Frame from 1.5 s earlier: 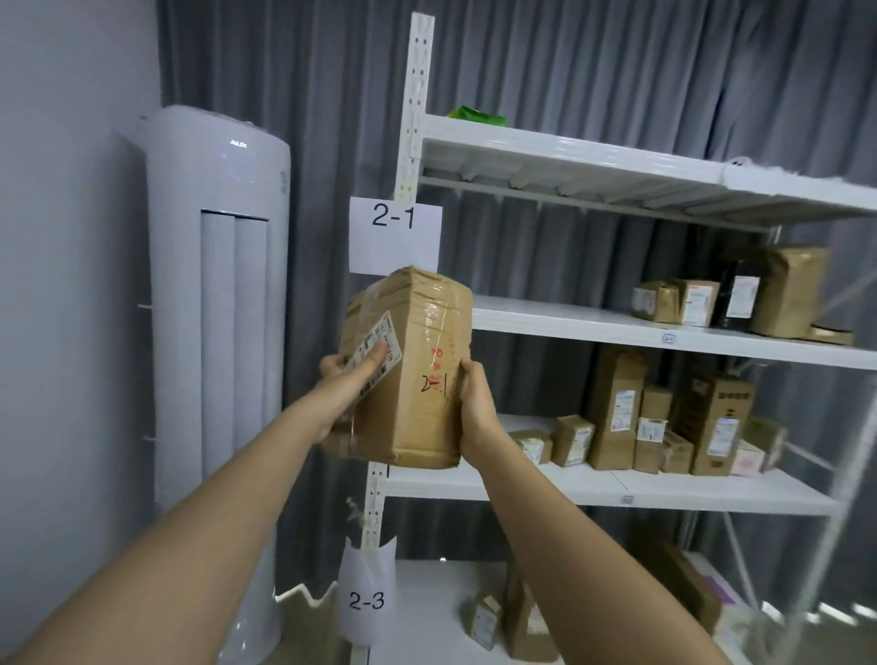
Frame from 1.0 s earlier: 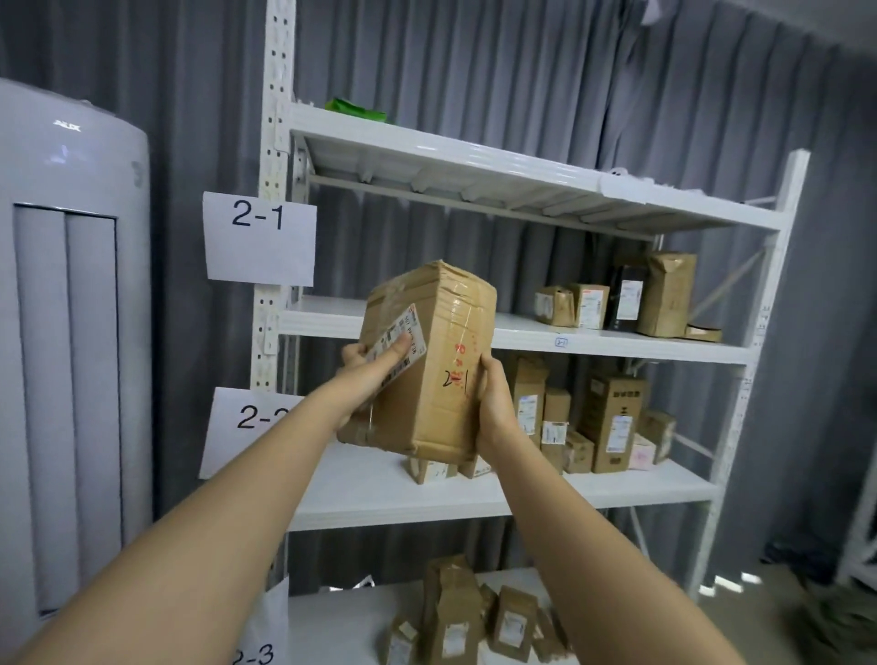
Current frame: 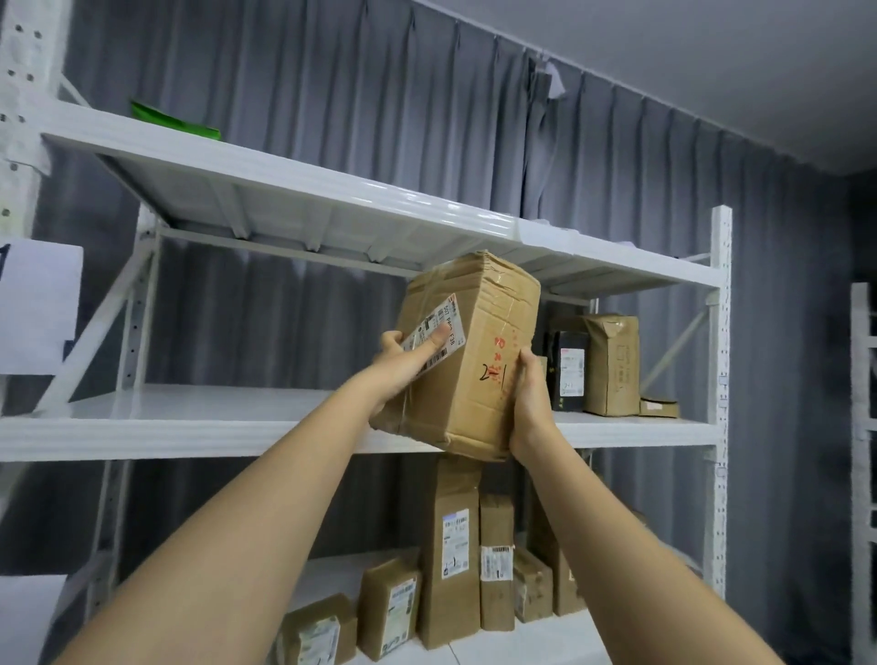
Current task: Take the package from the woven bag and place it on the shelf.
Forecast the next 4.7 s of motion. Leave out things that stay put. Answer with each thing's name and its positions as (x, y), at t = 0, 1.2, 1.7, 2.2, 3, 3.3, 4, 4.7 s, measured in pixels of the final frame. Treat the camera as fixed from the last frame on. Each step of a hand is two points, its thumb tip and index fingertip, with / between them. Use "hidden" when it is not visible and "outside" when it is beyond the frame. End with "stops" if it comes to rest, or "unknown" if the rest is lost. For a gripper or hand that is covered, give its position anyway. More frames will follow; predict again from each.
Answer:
tall cardboard box with red writing: (462, 355) (481, 365) (475, 363) (474, 362) (492, 364) (485, 362) (475, 360) (487, 368)
left hand: (452, 322)/(408, 331) (470, 347)/(446, 351) (440, 357)/(432, 357) (442, 370)/(434, 364) (466, 381)/(438, 366) (487, 379)/(443, 355) (478, 376)/(441, 359) (402, 418)/(397, 417)
right hand: (520, 352)/(486, 361) (481, 368)/(489, 352) (475, 364)/(487, 350) (471, 362)/(486, 352) (505, 363)/(504, 358) (517, 368)/(513, 363) (517, 375)/(519, 369) (421, 441)/(410, 435)

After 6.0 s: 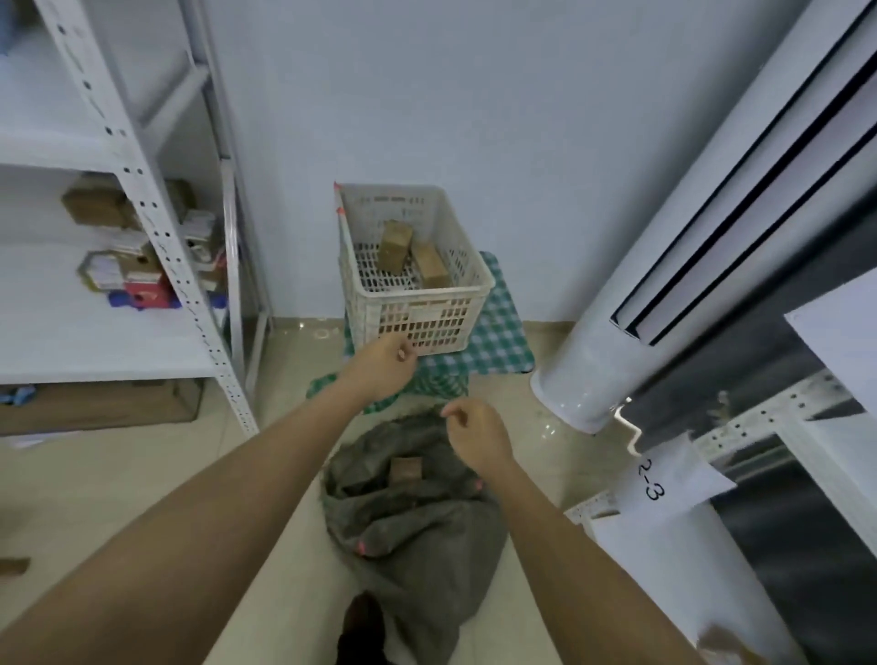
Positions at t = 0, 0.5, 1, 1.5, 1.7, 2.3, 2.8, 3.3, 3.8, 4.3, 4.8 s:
gray-green woven bag: (415, 521) (415, 521) (415, 521) (415, 521) (412, 515) (405, 524) (409, 528) (412, 529) (413, 533) (408, 524) (382, 502)
left hand: (414, 352)/(414, 360) (409, 386)/(408, 394) (395, 435)/(397, 441) (395, 486)/(396, 483) (401, 488)/(401, 476) (406, 528)/(412, 509) (429, 538)/(429, 536) (426, 582)/(433, 572) (434, 579)/(440, 553) (442, 568)/(446, 545) (416, 535)/(429, 510)
right hand: (452, 413)/(439, 419) (451, 439)/(441, 446) (410, 485)/(409, 503) (402, 503)/(405, 497) (408, 501)/(417, 478) (409, 533)/(421, 517) (430, 554)/(436, 547) (446, 546)/(473, 557) (458, 581)/(500, 599) (463, 593)/(477, 583) (429, 548)/(457, 525)

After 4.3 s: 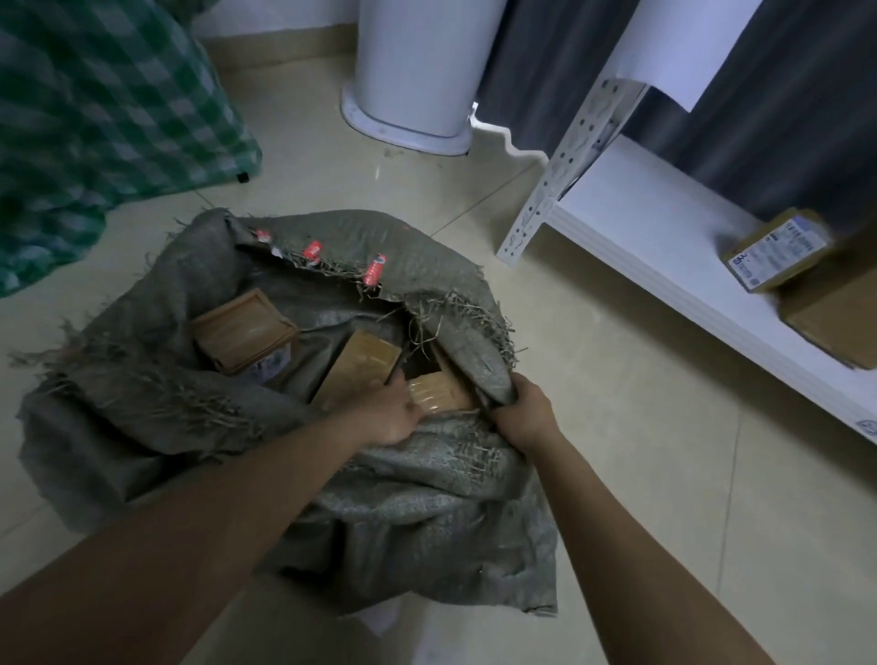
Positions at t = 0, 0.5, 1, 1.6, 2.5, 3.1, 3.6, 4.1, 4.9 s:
crumpled taped brown package with white sticker: (436, 392) (436, 392) (364, 392) (385, 430) (383, 460) (384, 454) (376, 440) (388, 437) (375, 421)
gray-green woven bag: (302, 411) (218, 410) (250, 408) (265, 414) (271, 411) (272, 413) (269, 417) (267, 426) (278, 423)
left hand: (427, 402)/(401, 365) (333, 393)/(324, 336) (349, 386)/(367, 359) (389, 442)/(364, 365) (385, 489)/(382, 442) (390, 483)/(369, 418) (401, 455)/(362, 407) (409, 395)/(406, 372) (436, 436)/(454, 403)
right hand: (489, 408)/(494, 378) (377, 387)/(403, 303) (392, 415)/(414, 408) (426, 481)/(438, 471) (434, 527)/(432, 518) (455, 504)/(454, 482) (464, 419)/(477, 395) (489, 419)/(501, 405) (495, 446)/(513, 417)

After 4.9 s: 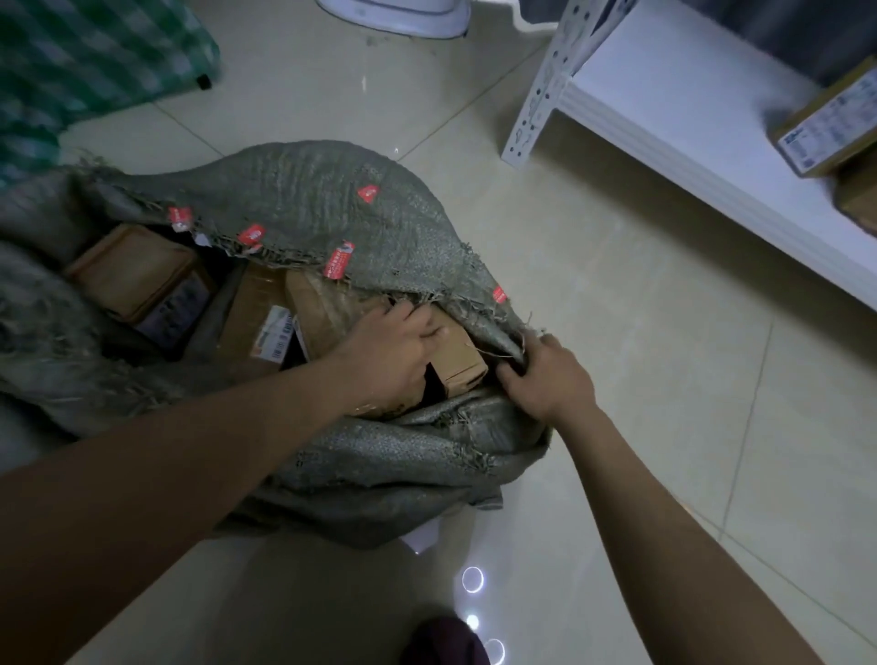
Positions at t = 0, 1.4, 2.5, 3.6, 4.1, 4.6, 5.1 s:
crumpled taped brown package with white sticker: (349, 336) (362, 334) (364, 338) (327, 281) (313, 281) (284, 232) (291, 254)
gray-green woven bag: (267, 350) (235, 284) (272, 365) (199, 406) stops
left hand: (430, 353)/(450, 319) (373, 228)/(365, 241) (381, 231)/(378, 213) (280, 254)/(289, 266) (259, 281)/(292, 288) (277, 308)/(229, 175) (262, 315)/(259, 208)
right hand: (497, 362)/(517, 331) (394, 141)/(375, 129) (477, 309)/(472, 298) (317, 273)/(402, 174) (343, 266)/(388, 233) (312, 303)/(370, 189) (379, 214)/(344, 248)

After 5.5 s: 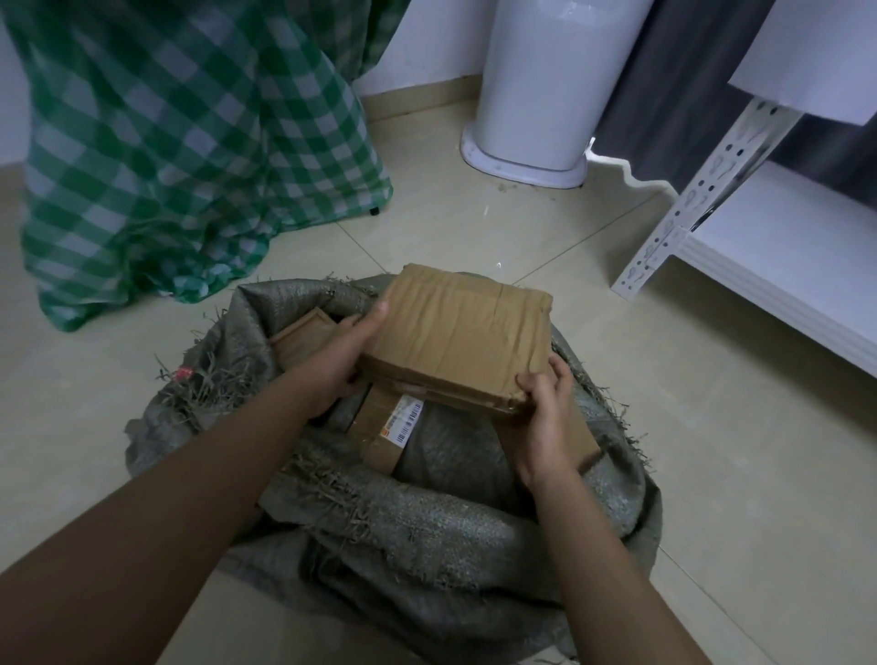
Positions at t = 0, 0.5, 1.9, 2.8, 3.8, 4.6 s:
crumpled taped brown package with white sticker: (456, 339) (451, 325) (455, 333) (439, 317) (421, 318) outside
left hand: (389, 300)/(379, 321) (431, 356)/(382, 256) (421, 330)/(393, 251) (438, 298)/(396, 299) (433, 343)/(416, 265) outside
right hand: (513, 373)/(535, 348) (509, 378)/(560, 331) (457, 393)/(497, 303) (449, 335)/(488, 307) (436, 360)/(440, 240) outside

